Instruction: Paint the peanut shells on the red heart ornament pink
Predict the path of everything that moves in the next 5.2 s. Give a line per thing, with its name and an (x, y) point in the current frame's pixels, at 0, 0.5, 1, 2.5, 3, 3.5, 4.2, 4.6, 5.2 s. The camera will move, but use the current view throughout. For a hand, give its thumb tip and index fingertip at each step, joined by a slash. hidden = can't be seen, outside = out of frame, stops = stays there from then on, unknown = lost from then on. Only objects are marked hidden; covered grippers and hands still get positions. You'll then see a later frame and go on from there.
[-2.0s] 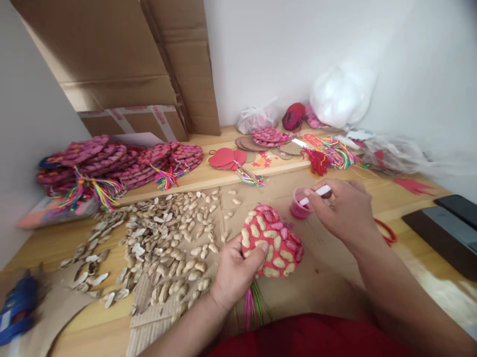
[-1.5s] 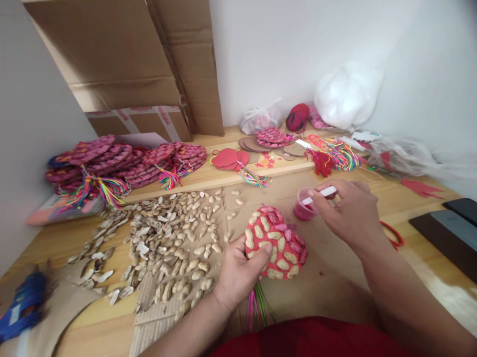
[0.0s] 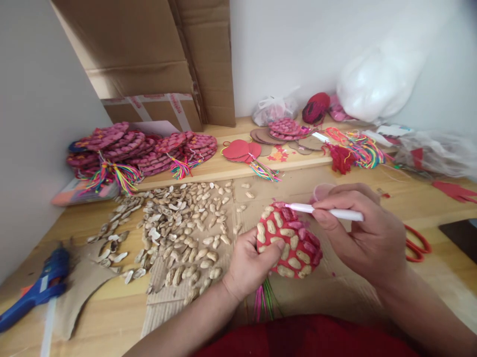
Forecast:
white marker with pink tip: (324, 211) (323, 212) (326, 214) (317, 225) (324, 218) (346, 214) (341, 219) (332, 218) (345, 225)
right hand: (314, 214)/(314, 208) (315, 213)/(316, 209) (315, 214)/(317, 210) (308, 225)/(306, 222) (316, 220)/(317, 218) (334, 215)/(335, 210) (331, 219)/(331, 217) (325, 219)/(325, 216) (334, 227)/(334, 222)

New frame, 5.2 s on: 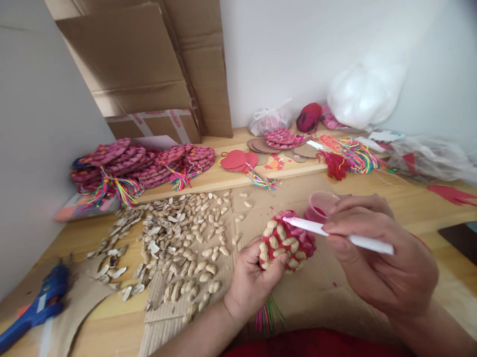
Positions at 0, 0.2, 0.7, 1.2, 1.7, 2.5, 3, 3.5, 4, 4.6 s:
red heart ornament with peanut shells: (287, 242) (286, 242) (287, 242) (287, 243) (288, 244) (287, 247) (283, 240) (278, 235) (278, 234) (270, 227)
white marker with pink tip: (338, 234) (348, 229) (345, 228) (350, 221) (342, 226) (323, 234) (351, 216) (353, 203) (354, 205) (351, 199)
left hand: (287, 254)/(290, 252) (285, 253)/(287, 257) (286, 254)/(288, 259) (286, 253)/(287, 258) (288, 253)/(291, 251) (289, 254)/(289, 252) (280, 244)/(278, 248) (266, 242)/(264, 247) (284, 254)/(270, 244) (260, 234)/(265, 240)
right hand: (328, 236)/(326, 232) (334, 230)/(336, 228) (335, 229)/(334, 224) (339, 222)/(343, 221) (331, 230)/(331, 217) (315, 238)/(314, 230) (337, 216)/(344, 209) (349, 202)/(353, 196) (348, 201)/(347, 196) (344, 201)/(338, 193)

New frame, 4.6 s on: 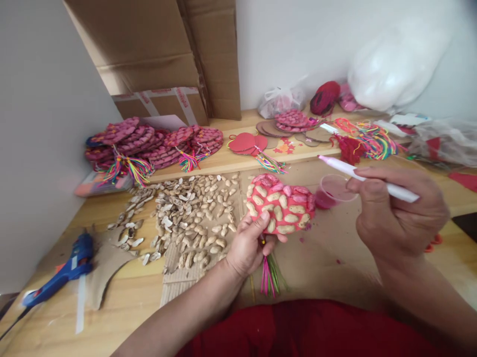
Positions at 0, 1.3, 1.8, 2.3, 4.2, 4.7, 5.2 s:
red heart ornament with peanut shells: (279, 206) (267, 196) (265, 197) (261, 196) (268, 199) (259, 196) (265, 199)
white marker with pink tip: (367, 178) (328, 178) (302, 186) hidden hidden (318, 178) (305, 185)
left hand: (270, 211)/(273, 218) (282, 217)/(269, 210) (285, 221)/(272, 210) (284, 219)/(270, 205) (286, 224)/(278, 212) (282, 218)/(269, 206) (286, 225)/(276, 211)
right hand: (360, 180)/(355, 172) (316, 203)/(311, 191) (296, 212)/(293, 204) unknown

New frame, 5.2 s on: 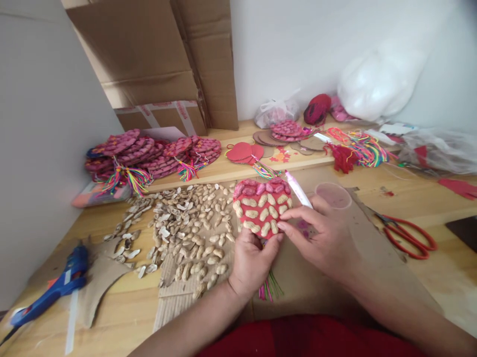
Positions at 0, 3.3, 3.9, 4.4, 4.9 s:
red heart ornament with peanut shells: (262, 208) (264, 208) (253, 205) stops
white marker with pink tip: (300, 194) (299, 195) (312, 188) (315, 187) outside
left hand: (283, 234)/(273, 220) (279, 235)/(274, 223) (276, 223)/(262, 216) (278, 223)/(261, 216) (280, 228)/(262, 218)
right hand: (285, 222)/(285, 218) (287, 223)/(288, 219) (296, 225)/(299, 229) (301, 215)/(303, 226) (473, 292)/(471, 294)

